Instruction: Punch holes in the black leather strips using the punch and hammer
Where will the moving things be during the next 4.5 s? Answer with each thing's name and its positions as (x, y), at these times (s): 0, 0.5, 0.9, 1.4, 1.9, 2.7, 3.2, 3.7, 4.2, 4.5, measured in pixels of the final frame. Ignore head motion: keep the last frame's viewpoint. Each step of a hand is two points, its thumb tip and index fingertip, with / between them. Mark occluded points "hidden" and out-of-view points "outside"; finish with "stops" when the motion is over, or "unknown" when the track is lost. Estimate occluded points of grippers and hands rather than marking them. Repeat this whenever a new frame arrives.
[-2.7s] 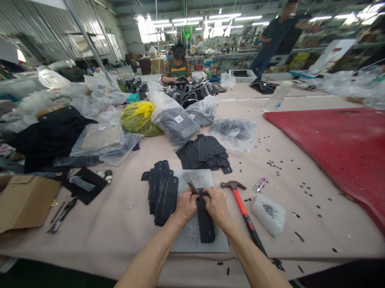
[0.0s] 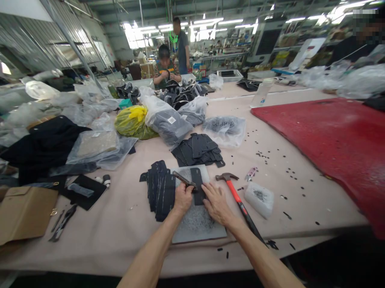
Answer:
claw hammer with red and black handle: (239, 201) (239, 201) (239, 201) (239, 201) (239, 201) (242, 207) (265, 185) (269, 184) (240, 200) (243, 205)
steel hole punch: (183, 179) (191, 190) (191, 190) (193, 191) (200, 191) stops
left hand: (192, 186)/(194, 185) (195, 194)/(199, 192) (197, 194)/(200, 192) (198, 194)/(201, 192) (199, 195)/(203, 192) (199, 198)/(201, 198) (199, 197)/(201, 197) (199, 197)/(201, 198) (200, 197)/(203, 196) (202, 196)/(205, 193)
right hand: (207, 200)/(201, 187) (208, 202)/(203, 191) (208, 202)/(204, 190) (209, 202)/(204, 190) (209, 203)/(205, 190) (235, 197)/(237, 202) (258, 200)/(261, 205) (253, 195)/(259, 203) (240, 201)/(238, 198) (209, 200)/(204, 191)

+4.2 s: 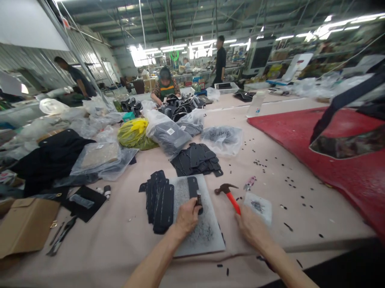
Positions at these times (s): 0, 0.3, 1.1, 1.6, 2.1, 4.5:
claw hammer with red and black handle: (238, 210) (242, 216) (242, 216) (242, 216) (242, 216) (130, 279)
steel hole punch: (199, 200) (199, 202) (185, 195) (189, 196) (180, 195) outside
left hand: (198, 207)/(200, 207) (199, 206)/(202, 204) (190, 201)/(193, 199) (192, 203)/(195, 202) (188, 199)/(190, 199) outside/(89, 283)
right hand: (237, 211)/(236, 208) (206, 211)/(202, 201) (203, 211)/(199, 208) (216, 223)/(216, 226) (250, 257)/(248, 254) (146, 283)/outside

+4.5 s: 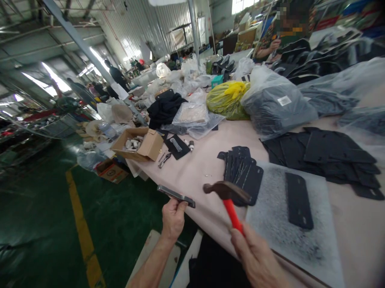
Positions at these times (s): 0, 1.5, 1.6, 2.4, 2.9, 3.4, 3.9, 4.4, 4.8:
claw hammer with red and black handle: (236, 224) hidden hidden outside stops
steel hole punch: (176, 196) (177, 194) (177, 193) (191, 193) (192, 189) (203, 185) (257, 190) (240, 203) (228, 192)
black leather strip: (298, 200) (298, 200) (298, 200) (300, 205) (317, 192) (344, 203) (384, 219) (335, 146) hidden
left hand: (184, 201)/(187, 197) (179, 199)/(178, 194) (180, 196)/(181, 192) (195, 197)/(197, 196) (195, 192)/(197, 192) (209, 190)/(210, 191) (274, 203)/(270, 201) (253, 211)/(252, 211) (240, 199)/(240, 200)

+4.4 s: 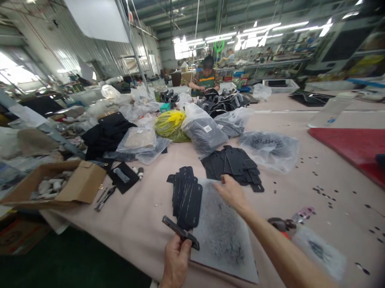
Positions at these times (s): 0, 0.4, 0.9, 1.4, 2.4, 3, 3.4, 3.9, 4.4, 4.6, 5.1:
claw hammer with red and black handle: (288, 236) (288, 236) (288, 236) (288, 236) (288, 236) (288, 236) (296, 251) (300, 251) (284, 210) (302, 208) (287, 218)
steel hole punch: (181, 232) (172, 222) (176, 217) (219, 190) (221, 192) (226, 195) (228, 198) stops
black leather strip: (193, 206) (190, 203) (225, 227) (227, 224) (228, 223) (227, 223) (228, 231) stops
left hand: (191, 238)/(192, 237) (181, 227)/(184, 227) (186, 224)/(188, 222) (223, 198)/(226, 199) (226, 199)/(230, 199) (228, 200)/(231, 201) (228, 203)/(232, 202) stops
right hand: (217, 181)/(221, 177) (189, 203)/(199, 195) (227, 222)/(228, 207) (235, 219)/(234, 210) (225, 244)/(225, 216) (224, 244)/(226, 216) (287, 258)/(285, 250) (301, 251)/(300, 261) (286, 217)/(295, 229) (302, 215)/(307, 228) (286, 219)/(293, 231)

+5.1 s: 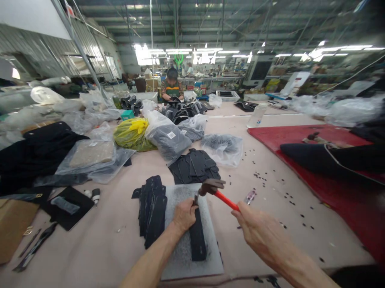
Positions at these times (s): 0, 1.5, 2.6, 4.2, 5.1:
claw hammer with red and black handle: (235, 206) (236, 227) stops
steel hole punch: (196, 200) (194, 200) (184, 210) (184, 211) (182, 206)
black leather strip: (197, 234) (196, 229) (198, 229) (199, 228) (190, 201)
left hand: (194, 205)/(196, 206) (195, 203)/(198, 200) (187, 219)/(192, 217) (188, 218)/(192, 215) (187, 212)/(191, 209)
right hand: (232, 209)/(238, 217) (200, 231)/(198, 216) (200, 208)/(197, 205) (277, 280)/(275, 274) (197, 223)/(195, 207)

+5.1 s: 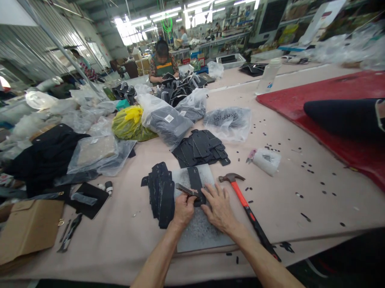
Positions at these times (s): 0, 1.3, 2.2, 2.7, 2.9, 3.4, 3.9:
claw hammer with red and black handle: (245, 205) (245, 205) (252, 184) (236, 198) (314, 172) (250, 195) (251, 201)
steel hole punch: (187, 190) (197, 195) (200, 195) (201, 195) (201, 193) (199, 194) (194, 190)
left hand: (193, 195)/(197, 193) (198, 199)/(202, 193) (198, 201)/(201, 200) (198, 201)/(201, 200) (198, 201)/(201, 200) (197, 201)/(201, 199) (195, 196)/(198, 193)
right hand: (205, 205)/(202, 190) (220, 197)/(215, 187) (243, 204)/(248, 209) (240, 209)/(252, 217) (258, 204)/(255, 207) (250, 198)/(249, 199) (208, 203)/(201, 191)

